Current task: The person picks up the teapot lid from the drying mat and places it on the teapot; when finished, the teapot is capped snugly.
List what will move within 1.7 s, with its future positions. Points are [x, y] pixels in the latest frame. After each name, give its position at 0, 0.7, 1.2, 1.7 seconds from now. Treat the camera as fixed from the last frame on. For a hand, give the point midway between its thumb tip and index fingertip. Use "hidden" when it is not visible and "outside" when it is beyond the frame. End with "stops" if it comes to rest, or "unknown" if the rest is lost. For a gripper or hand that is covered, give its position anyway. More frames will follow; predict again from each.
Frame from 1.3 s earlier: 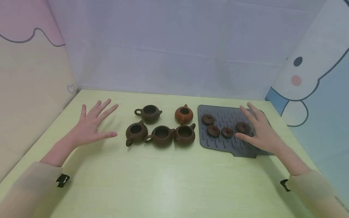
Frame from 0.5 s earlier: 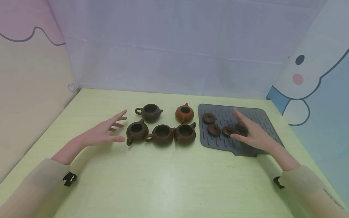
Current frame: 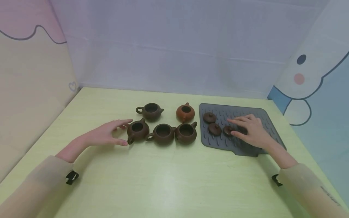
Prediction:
small brown teapot lid: [228, 130] [228, 130] [228, 129] [223, 124]

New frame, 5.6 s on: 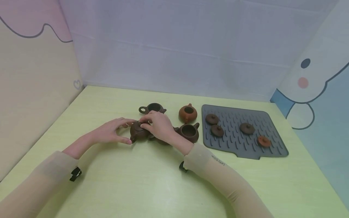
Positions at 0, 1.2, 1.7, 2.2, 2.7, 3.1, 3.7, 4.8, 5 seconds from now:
dark brown teapot lid: [217, 131] [217, 131] [217, 131] [217, 131] [217, 131] [217, 131] [217, 130] [214, 123] [210, 122]
left hand: [133, 131] [136, 127] [146, 126] [157, 127] [159, 131] stops
right hand: [139, 124] [154, 121] [174, 117] [195, 115] [212, 118] [219, 124] [219, 128] [215, 121] [211, 120]

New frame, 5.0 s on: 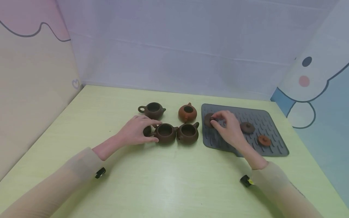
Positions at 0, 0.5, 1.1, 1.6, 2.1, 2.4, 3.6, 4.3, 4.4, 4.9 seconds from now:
dark brown teapot lid: [210, 121] [198, 120] [181, 122] [170, 125] [166, 127] stops
left hand: [159, 132] [159, 132] [160, 132] [159, 132] [159, 131] [158, 132] [159, 132] [159, 131] [159, 130] [169, 130]
right hand: [211, 120] [199, 118] [183, 119] [171, 122] [167, 124] [165, 125] [164, 128] [168, 124] [170, 123] [182, 117]

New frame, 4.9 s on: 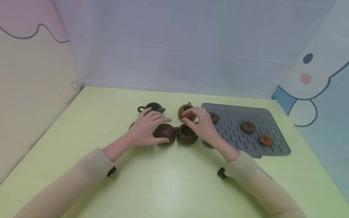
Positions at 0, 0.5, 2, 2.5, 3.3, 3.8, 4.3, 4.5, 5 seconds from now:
brown teapot lid: [213, 118] hidden [212, 118] [211, 118] [210, 115] [205, 116] [200, 119] [197, 121] [191, 126]
left hand: [169, 131] [178, 131] [181, 134] [181, 134] unknown
right hand: [182, 118] [195, 112] [212, 112] [213, 115] [211, 112] [207, 113] [201, 116] [198, 118] [192, 123]

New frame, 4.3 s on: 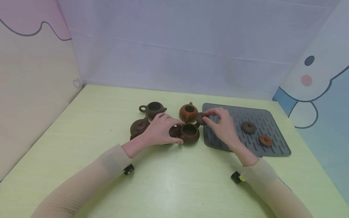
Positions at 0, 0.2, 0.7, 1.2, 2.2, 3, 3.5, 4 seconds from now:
brown teapot lid: [201, 119] [198, 120] [192, 125] [189, 128] stops
right hand: [202, 116] [200, 118] [194, 123] [190, 126] [189, 128] unknown

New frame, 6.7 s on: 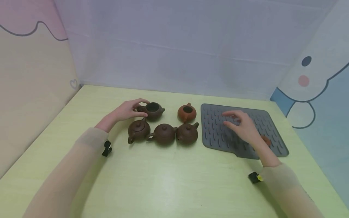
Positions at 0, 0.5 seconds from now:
right hand: [222, 118] [240, 115]

